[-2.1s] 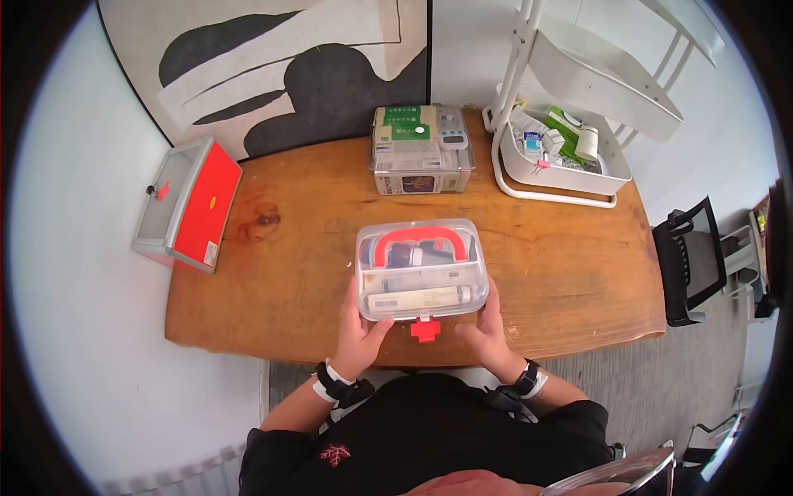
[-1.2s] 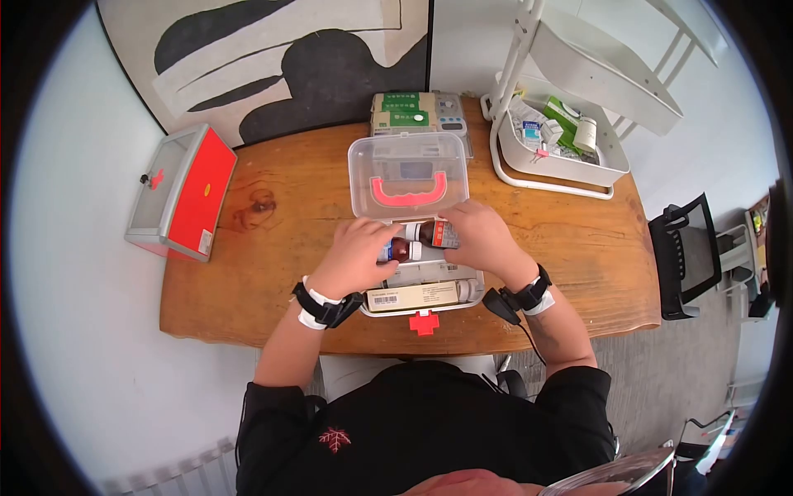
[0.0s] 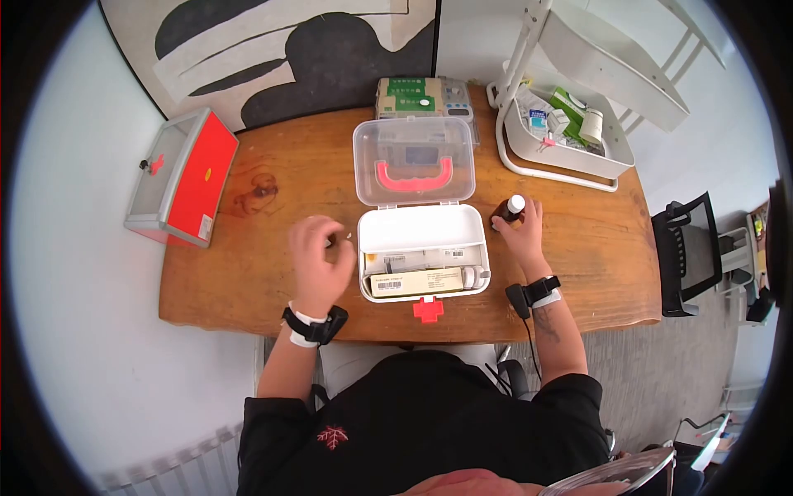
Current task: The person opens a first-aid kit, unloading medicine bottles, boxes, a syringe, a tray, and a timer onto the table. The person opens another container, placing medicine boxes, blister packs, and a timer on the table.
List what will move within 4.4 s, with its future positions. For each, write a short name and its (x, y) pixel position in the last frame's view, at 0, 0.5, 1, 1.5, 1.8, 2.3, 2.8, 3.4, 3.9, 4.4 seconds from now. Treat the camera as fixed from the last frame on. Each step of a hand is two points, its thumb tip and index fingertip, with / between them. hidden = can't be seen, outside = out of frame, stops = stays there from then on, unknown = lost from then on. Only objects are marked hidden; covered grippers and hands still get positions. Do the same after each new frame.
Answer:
white thermometer with grey case: hidden hidden hidden (493, 269) (562, 226) (541, 222) (550, 225) stops
clear plastic syringe: hidden hidden hidden hidden (439, 299) (450, 303) (449, 289) (538, 237) stops
cream and green medicine box: (416, 283) (416, 283) (416, 283) (416, 283) (416, 283) (416, 283) (416, 283) (467, 269) (483, 260) (302, 256)
left hand: (343, 241)/(328, 216) (421, 299)/(418, 258) (422, 300)/(419, 259) (417, 300)/(420, 257) (417, 304)/(427, 264) (423, 303)/(425, 275) (428, 300)/(427, 273) (456, 294)/(474, 273) (450, 284)/(454, 271) (246, 227)/(256, 216)
right hand: (495, 220)/(514, 200) (469, 290)/(468, 273) (465, 274)/(478, 269) (498, 268)/(503, 260) (588, 230)/(583, 223) (557, 236)/(560, 234) (462, 305)/(467, 278) (535, 246)/(548, 241) (515, 261)/(522, 251) (461, 247)/(458, 235)

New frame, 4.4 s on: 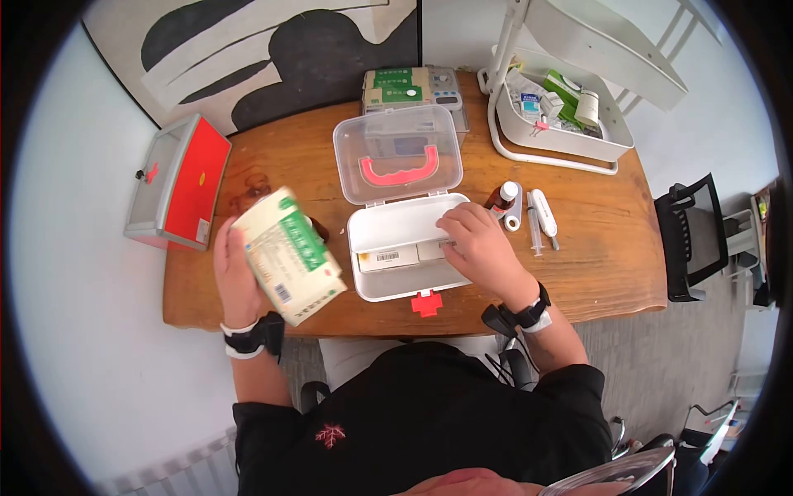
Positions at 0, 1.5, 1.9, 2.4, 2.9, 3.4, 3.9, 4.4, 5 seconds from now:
cream and green medicine box: (289, 255) (264, 264) stops
white plastic insert tray: (406, 223) (582, 245) stops
white floral medicine box with small clear pill case: (388, 258) (388, 258) (398, 253) (398, 263) (384, 264) (361, 257) (251, 194) (271, 192) (286, 191)
white floral medicine box: (431, 250) (431, 250) (425, 250) (429, 251) (422, 248) (432, 248) (469, 228) (581, 206) (562, 209)
left hand: (235, 229)/(245, 218) (383, 271)/(394, 237) (381, 266)/(387, 242) (379, 269)/(389, 237) (368, 274)/(379, 236) (346, 277)/(347, 236) (253, 202)/(248, 181) (267, 192)/(268, 191) (276, 194)/(269, 194)
right hand: (450, 239)/(446, 226) (439, 264)/(414, 239) (437, 256)/(426, 242) (434, 262)/(423, 239) (425, 268)/(420, 239) (430, 268)/(421, 233) (470, 225)/(454, 210) (599, 193)/(582, 183) (576, 195)/(567, 192)

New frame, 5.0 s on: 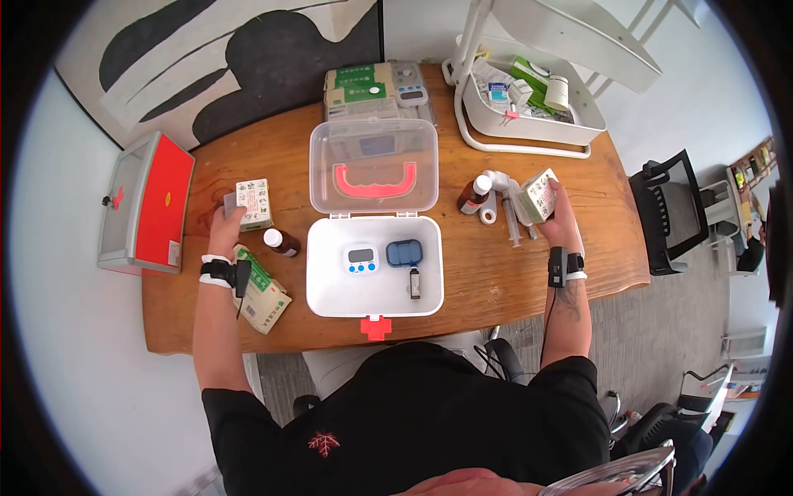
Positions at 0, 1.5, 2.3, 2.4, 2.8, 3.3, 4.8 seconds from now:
white first-aid kit with clear lid and red handle: (374, 263) (374, 263) (374, 263) (374, 263) (374, 263) (374, 263) (259, 122)
white floral medicine box with small clear pill case: (253, 203) (242, 218) stops
dark blue oximeter with small vial: (404, 253) (404, 253) (418, 254) (420, 255) (431, 256) (504, 194) (501, 165)
white timer with blue buttons: (361, 259) (361, 259) (369, 266) (371, 268) (332, 275) (270, 286) (312, 297)
left hand: (243, 207)/(237, 208) (278, 279)/(272, 262) (352, 286)/(383, 249) (354, 289)/(389, 254) (355, 285)/(372, 261) (283, 304)/(266, 261) (326, 330)/(312, 298)
right hand: (551, 182)/(541, 179) (541, 205)/(554, 188) (397, 288)/(391, 267) (394, 288)/(391, 271) (432, 272)/(411, 251) (503, 207)/(505, 180) (311, 102)/(326, 51)

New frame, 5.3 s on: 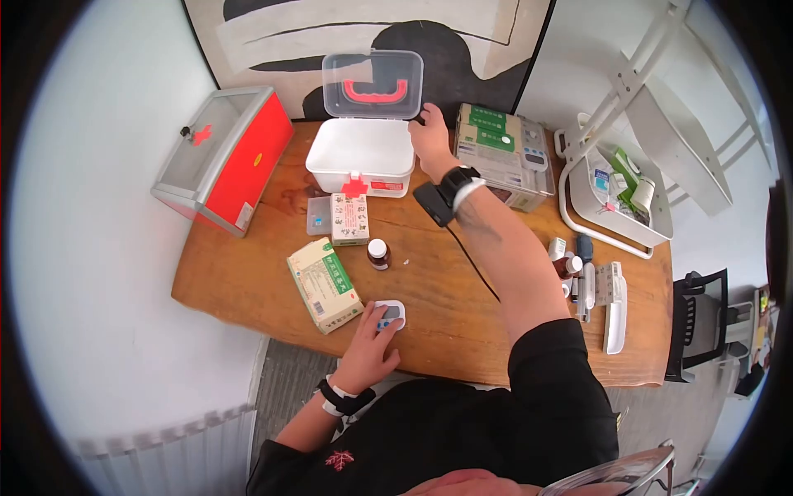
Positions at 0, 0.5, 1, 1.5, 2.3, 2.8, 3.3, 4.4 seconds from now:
transparent lidded storage container: (502, 155) (504, 158) (497, 192) (497, 232) (485, 224) stops
white timer with blue buttons: (534, 157) (534, 157) (534, 157) (534, 157) (522, 226) (510, 310) stops
left hand: (392, 352)/(400, 322) (393, 352)/(401, 327) (404, 358)/(413, 344) (416, 363)/(426, 350) unknown
right hand: (411, 125)/(423, 106) (514, 173)/(503, 183) (510, 201)/(495, 209) (549, 148)/(545, 131) (540, 238)/(539, 232) (524, 326)/(522, 321) (548, 310)/(549, 305) (540, 312)/(541, 306)

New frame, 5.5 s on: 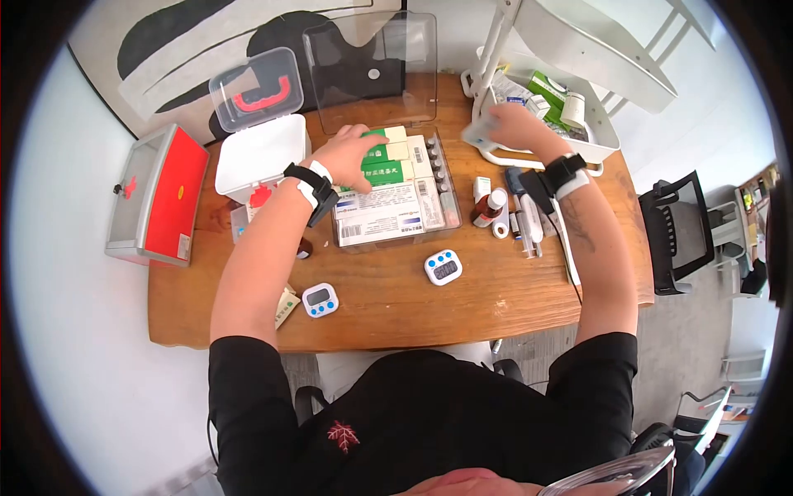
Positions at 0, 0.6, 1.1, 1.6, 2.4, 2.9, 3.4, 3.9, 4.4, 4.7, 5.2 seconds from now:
small translucent pill case: (478, 131) hidden hidden (498, 170) stops
cream and green medicine box: (382, 172) (382, 172) (368, 176) (356, 180) (548, 142) (591, 221) stops
white medicine box with blue flower picture: (378, 213) (378, 213) (378, 213) (378, 213) (378, 213) (393, 215) (395, 211) (416, 289) (386, 298) stops
white floral medicine box: (430, 202) (430, 202) (430, 202) (430, 202) (430, 202) (430, 202) (430, 202) (430, 202) (430, 202) (422, 205) (409, 209)
pair of cream and green medicine boxes: (382, 145) (368, 154) stops
left hand: (360, 189)/(385, 141) (372, 204)/(377, 158) (361, 200)/(344, 169) (343, 198)/(333, 171) (368, 203)/(357, 176) (373, 239)/(408, 182) (385, 229)/(422, 183) (416, 301)/(426, 231) (387, 292)/(380, 253) (368, 225)/(369, 201) (373, 220)/(380, 212)
right hand: (495, 134)/(489, 120) (425, 169)/(405, 140) (392, 193)/(383, 167) (375, 183)/(371, 177) (578, 122)/(572, 131) (609, 226)/(603, 224) (610, 203)/(606, 198) (472, 312)/(461, 268) (432, 205)/(433, 176) (417, 221)/(419, 194) (402, 217)/(408, 175)

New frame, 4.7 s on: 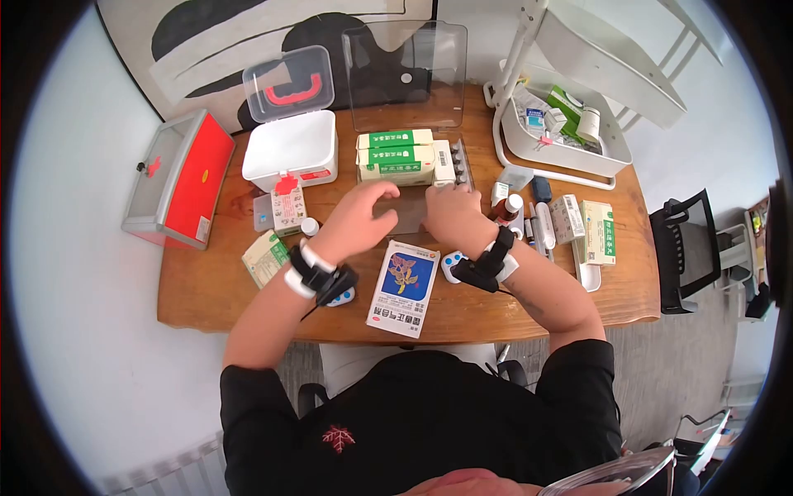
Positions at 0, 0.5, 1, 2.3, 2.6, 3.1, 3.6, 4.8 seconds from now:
white floral medicine box: (442, 205) (430, 207) (516, 267) hidden (505, 271) stops
pair of cream and green medicine boxes: (395, 156) (395, 156) (395, 156) (515, 244) (568, 294) (551, 293) (550, 293) (561, 294)
white medicine box with blister pack of vials: (450, 162) (450, 162) (450, 162) (450, 162) (450, 162) (453, 169) (449, 167) (576, 220)
left hand: (393, 217)/(395, 195) (397, 214)/(403, 208) (397, 214)/(400, 211) (516, 256)/(499, 217) (467, 194)/(469, 185) (474, 163)/(430, 139) (463, 175)/(430, 139) (567, 209)/(562, 214)
right hand: (437, 220)/(440, 194) (423, 215)/(431, 175) (532, 273)/(526, 233) (522, 295)/(540, 230) (581, 309)/(577, 285) (557, 303)/(564, 290) (567, 302)/(567, 293) (577, 216)/(572, 204)

